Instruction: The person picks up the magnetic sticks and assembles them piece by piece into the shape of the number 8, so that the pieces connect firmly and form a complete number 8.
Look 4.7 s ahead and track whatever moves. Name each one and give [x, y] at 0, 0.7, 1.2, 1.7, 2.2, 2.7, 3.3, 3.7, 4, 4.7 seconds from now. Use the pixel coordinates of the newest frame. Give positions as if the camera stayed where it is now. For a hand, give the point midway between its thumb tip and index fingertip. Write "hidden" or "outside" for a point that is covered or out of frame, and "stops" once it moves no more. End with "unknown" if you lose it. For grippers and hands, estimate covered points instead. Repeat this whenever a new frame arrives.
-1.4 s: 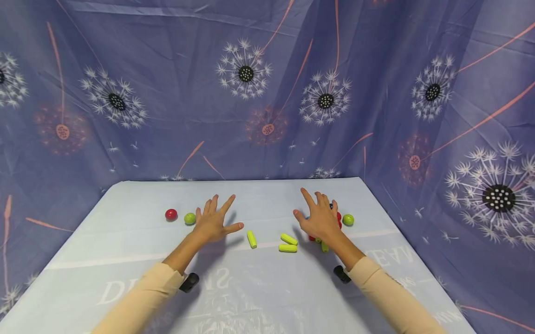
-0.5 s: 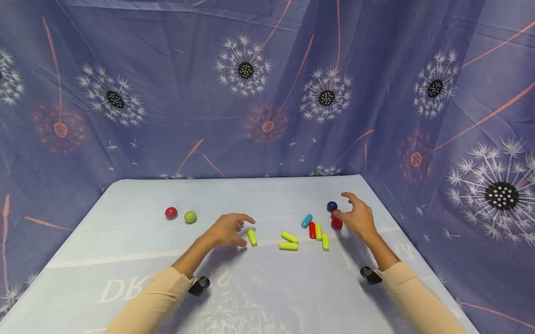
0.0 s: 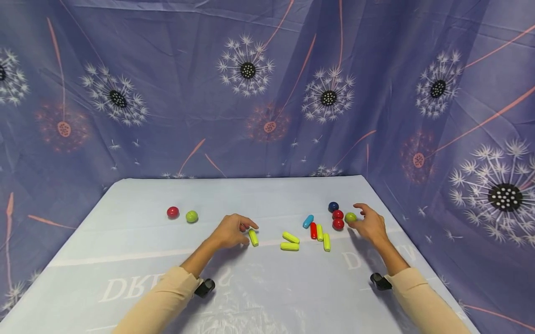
yellow-green magnetic stick: [254, 238] [252, 239] [252, 236] [251, 231] [250, 226] [250, 222] stops
green magnetic ball: [350, 218] [350, 219] [351, 211] [325, 206] [291, 210] [273, 217] [266, 220] stops
left hand: [251, 239] [250, 242] [249, 239] [248, 235] [248, 229] [247, 225] [248, 224] [249, 225] [250, 225] [246, 221]
right hand: [354, 216] [353, 220] [352, 211] [326, 206] [289, 211] [270, 218] [263, 222] stops

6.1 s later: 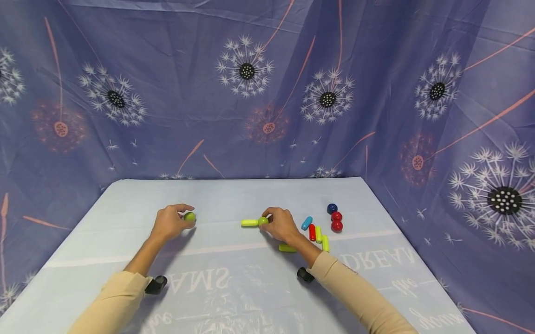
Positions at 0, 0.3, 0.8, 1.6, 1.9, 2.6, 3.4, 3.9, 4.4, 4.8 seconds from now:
green magnetic ball: [190, 218] [190, 218] [190, 218] [205, 217] [217, 219] [231, 224] [234, 223] stops
left hand: [191, 217] [191, 217] [190, 218] [207, 218] [217, 220] [233, 225] [236, 225] [238, 225] [234, 221] [233, 221]

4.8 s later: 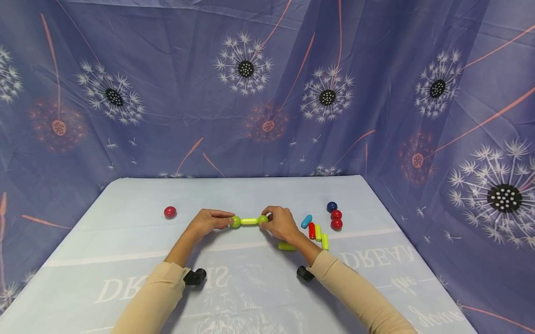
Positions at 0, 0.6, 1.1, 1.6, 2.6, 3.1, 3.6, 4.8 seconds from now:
yellow-green magnetic stick: [287, 247] [287, 247] [287, 247] [287, 247] [286, 246] [284, 247] [275, 243] [246, 232]
right hand: [260, 222] [262, 219] [270, 226] [280, 245] [285, 250] [285, 250] [275, 245] [245, 234]

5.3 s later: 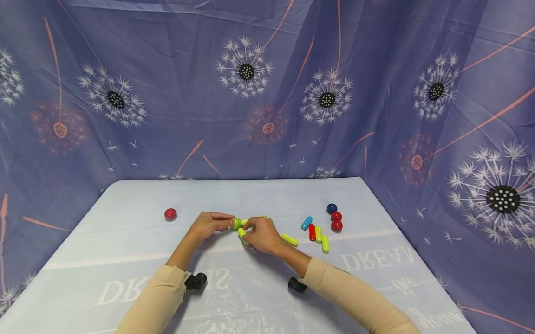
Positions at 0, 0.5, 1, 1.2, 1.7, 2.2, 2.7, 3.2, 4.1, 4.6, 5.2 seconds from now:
left hand: [233, 221] [233, 221] [233, 221] [233, 221] [233, 221] [233, 221] [233, 221] [233, 221] [233, 221] [233, 221] [217, 213]
right hand: [242, 235] [240, 235] [239, 236] [238, 237] [235, 237] [234, 238] [238, 228] [240, 216] [236, 223] stops

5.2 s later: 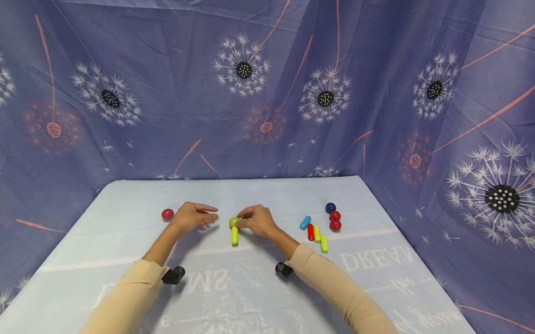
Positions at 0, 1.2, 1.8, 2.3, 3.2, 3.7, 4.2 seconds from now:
red magnetic ball: [167, 214] [167, 214] [170, 215] [181, 213] [224, 226] [230, 241] [233, 248]
left hand: [215, 214] [168, 212] [168, 215] [181, 214] [225, 230] [230, 245] [233, 252]

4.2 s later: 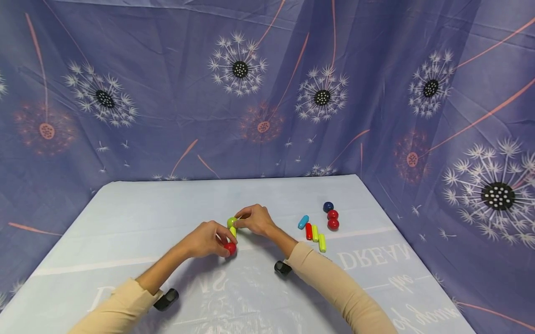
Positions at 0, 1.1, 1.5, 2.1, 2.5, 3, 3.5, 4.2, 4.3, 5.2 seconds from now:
yellow-green magnetic stick: hidden hidden hidden [285, 239] [285, 239] [285, 239] [285, 239] [284, 239] [284, 239] [269, 237]
left hand: [231, 253] [233, 253] [233, 253] [233, 252] [233, 248] [231, 242] stops
right hand: [232, 223] [233, 223] [233, 222] [244, 217] [256, 214] [271, 223] [283, 237] [284, 242] [284, 242] [268, 239]

